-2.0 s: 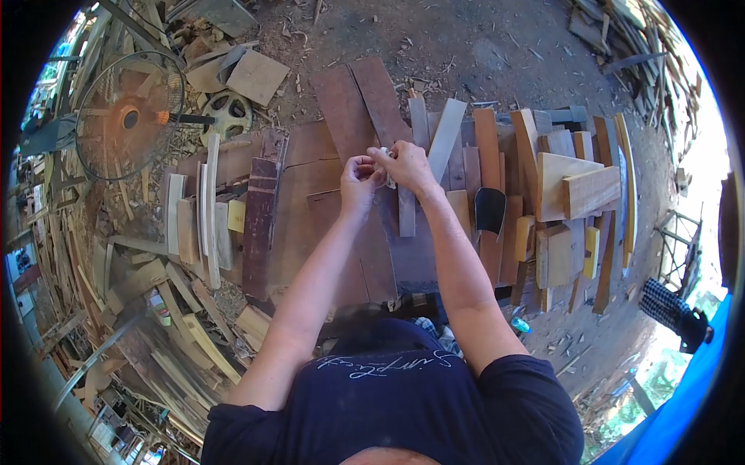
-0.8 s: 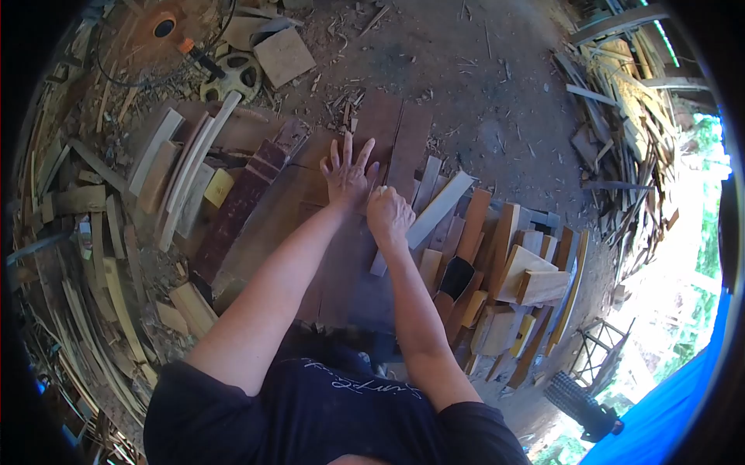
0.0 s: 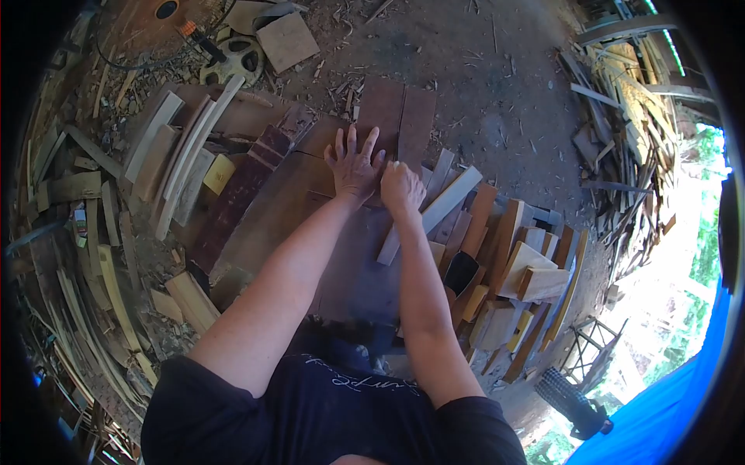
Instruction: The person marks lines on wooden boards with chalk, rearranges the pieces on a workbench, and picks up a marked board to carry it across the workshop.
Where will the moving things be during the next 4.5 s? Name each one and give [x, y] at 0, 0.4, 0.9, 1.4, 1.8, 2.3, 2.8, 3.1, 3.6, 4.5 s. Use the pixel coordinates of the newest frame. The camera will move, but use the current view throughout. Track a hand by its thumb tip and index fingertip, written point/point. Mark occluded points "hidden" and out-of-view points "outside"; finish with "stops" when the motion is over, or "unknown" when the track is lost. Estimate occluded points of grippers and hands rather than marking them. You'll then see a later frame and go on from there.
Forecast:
small crumpled whitish plastic packet: [393, 165] [395, 163] [391, 194] [393, 177] [394, 170] [396, 175] [394, 205] [396, 182] [393, 203] [394, 171]
right hand: [390, 164]/[395, 176] [390, 167]/[395, 178] [387, 187]/[391, 199] [390, 177]/[394, 188] [392, 171]/[395, 182] [391, 176]/[395, 187] [390, 202]/[392, 213] [393, 180]/[396, 190] [389, 195]/[392, 207] [392, 171]/[394, 181]

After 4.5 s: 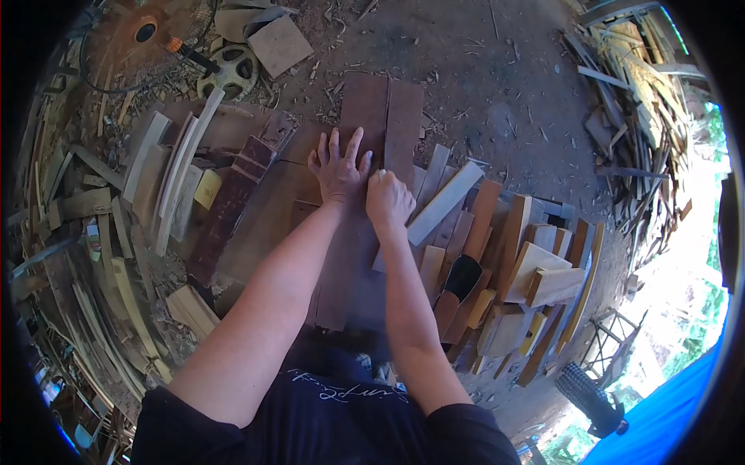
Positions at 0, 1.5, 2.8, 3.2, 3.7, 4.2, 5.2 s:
reddish-brown wooden board: [378, 133] [359, 154] [316, 281] [317, 279] [318, 272] [318, 272] [320, 265]
small crumpled whitish plastic packet: [382, 173] [460, 343] hidden hidden hidden hidden [371, 375]
left hand: [368, 155]/[360, 129] [358, 136]/[362, 135] [307, 273]/[284, 253] [306, 276]/[285, 254] [308, 275]/[289, 252] [309, 274]/[288, 252] [306, 266]/[295, 247]
right hand: [378, 174]/[383, 184] [455, 333]/[456, 337] [444, 324]/[459, 322] [468, 302]/[480, 301] [469, 327]/[477, 326] [451, 331]/[463, 325] [386, 352]/[387, 353]

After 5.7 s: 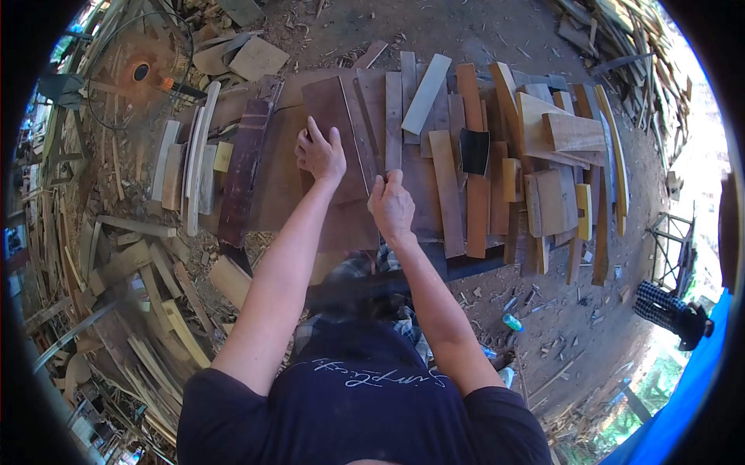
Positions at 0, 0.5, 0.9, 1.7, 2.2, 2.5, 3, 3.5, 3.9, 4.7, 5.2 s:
reddish-brown wooden board: [340, 136] [335, 123] [335, 126] [335, 126] [335, 126] [333, 132] [333, 182] [277, 206] [274, 193] stops
wide brown board with a seam: [347, 209] [347, 209] [347, 209] [347, 209] [347, 209] [347, 209] [347, 209] [347, 209] [347, 209] [317, 206] [324, 207]
left hand: [332, 132]/[306, 121] [340, 134]/[319, 119] [340, 133]/[319, 120] [354, 167]/[309, 141] [319, 221]/[304, 209] [312, 242]/[296, 234] [308, 213]/[312, 205] [263, 217]/[263, 213] [257, 205]/[243, 195] [315, 253]/[296, 236] [323, 234]/[326, 232]
right hand: [380, 179]/[389, 182] [363, 169]/[370, 174] [362, 176]/[367, 178] [480, 202]/[496, 186] [354, 186]/[366, 158] [314, 182]/[331, 137] [325, 219]/[326, 194] [356, 235]/[375, 213] [353, 237]/[384, 216] [367, 220]/[377, 228] [380, 219]/[390, 217]

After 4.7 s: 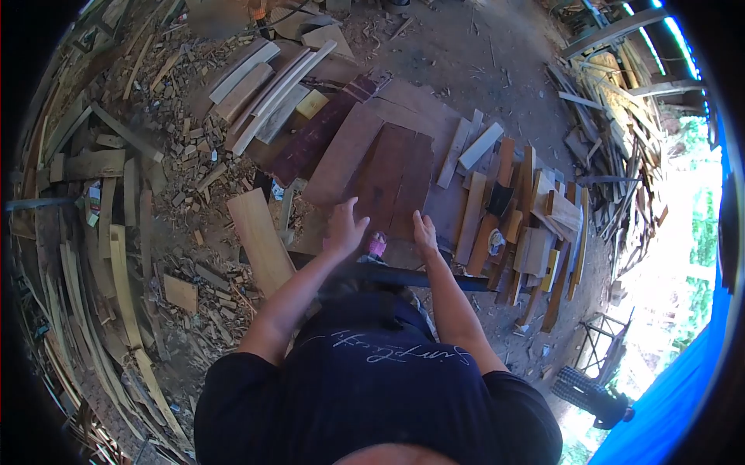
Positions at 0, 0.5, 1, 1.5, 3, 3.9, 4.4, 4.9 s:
wide brown board with a seam: [396, 181] [407, 183] [405, 190] hidden [431, 116] [427, 108] [426, 102] [426, 102]
small crumpled whitish plastic packet: [496, 242] [496, 242] [496, 242] [496, 242] [495, 225] hidden hidden hidden
long thin dark blade: hidden hidden hidden hidden hidden [444, 117] [442, 93] [440, 90]
left hand: [366, 220]/[357, 199] [384, 207]/[375, 209] [383, 209]/[378, 213] [390, 211]/[384, 218] [424, 116]/[410, 127] [420, 109]/[405, 105] [427, 105]/[421, 86] [426, 105]/[422, 85]
right hand: [415, 213]/[414, 223] [429, 214]/[430, 218] [427, 152]/[422, 146] [588, 233]/[575, 209] [501, 220]/[503, 221] [444, 144]/[450, 147] [443, 119]/[447, 124] [441, 114]/[445, 118]

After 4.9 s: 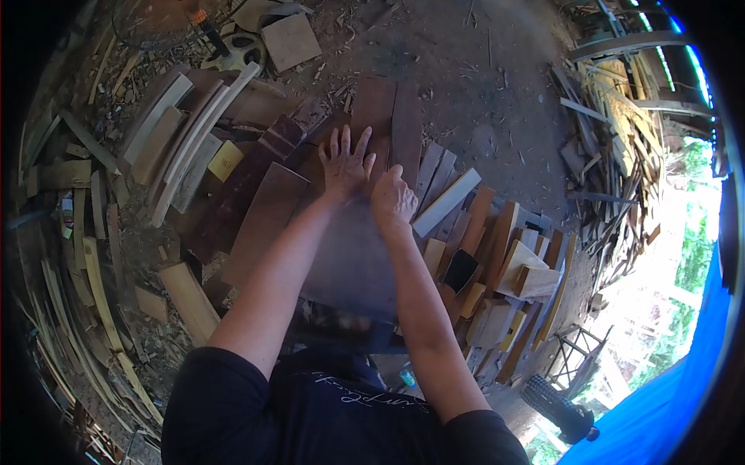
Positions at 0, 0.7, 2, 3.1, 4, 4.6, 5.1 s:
wide brown board with a seam: [384, 133] [384, 133] [384, 133] [383, 139] [376, 262] [365, 281] [369, 255]
small crumpled whitish plastic packet: hidden hidden [416, 230] [411, 264] [432, 319] hidden hidden
long thin dark blade: [390, 139] hidden [437, 185] hidden [498, 266] [506, 285] [505, 272]
left hand: [371, 155]/[368, 128] [367, 157]/[364, 129] [383, 215]/[386, 175] [369, 192]/[330, 161] [348, 314]/[351, 303] unknown
right hand: [386, 177]/[392, 182] [382, 172]/[386, 172] [411, 232]/[425, 234] [400, 259]/[423, 257] [444, 335]/[445, 318] [449, 346]/[422, 336] [458, 327]/[444, 321]

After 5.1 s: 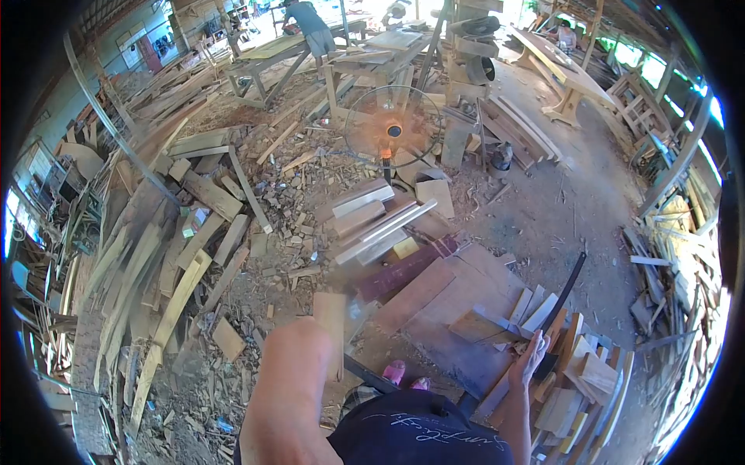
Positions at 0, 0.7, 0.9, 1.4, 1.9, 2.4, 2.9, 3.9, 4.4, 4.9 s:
wide brown board with a seam: [483, 327] [481, 327] [482, 327] [482, 323] [481, 324] [479, 325] [476, 323] [506, 304] [497, 290] [499, 279]
long thin dark blade: [565, 293] [563, 289] [562, 289] [560, 285] [560, 285] [558, 286] [554, 284] [569, 274] [574, 288] [519, 286]
right hand: [542, 334]/[533, 338] [538, 330]/[532, 335] [538, 331]/[531, 336] [537, 325]/[530, 332] [534, 326]/[529, 333] [532, 325]/[527, 336] [529, 324]/[524, 332] [552, 303]/[551, 301] [551, 312]/[544, 314] [512, 318]/[514, 319]

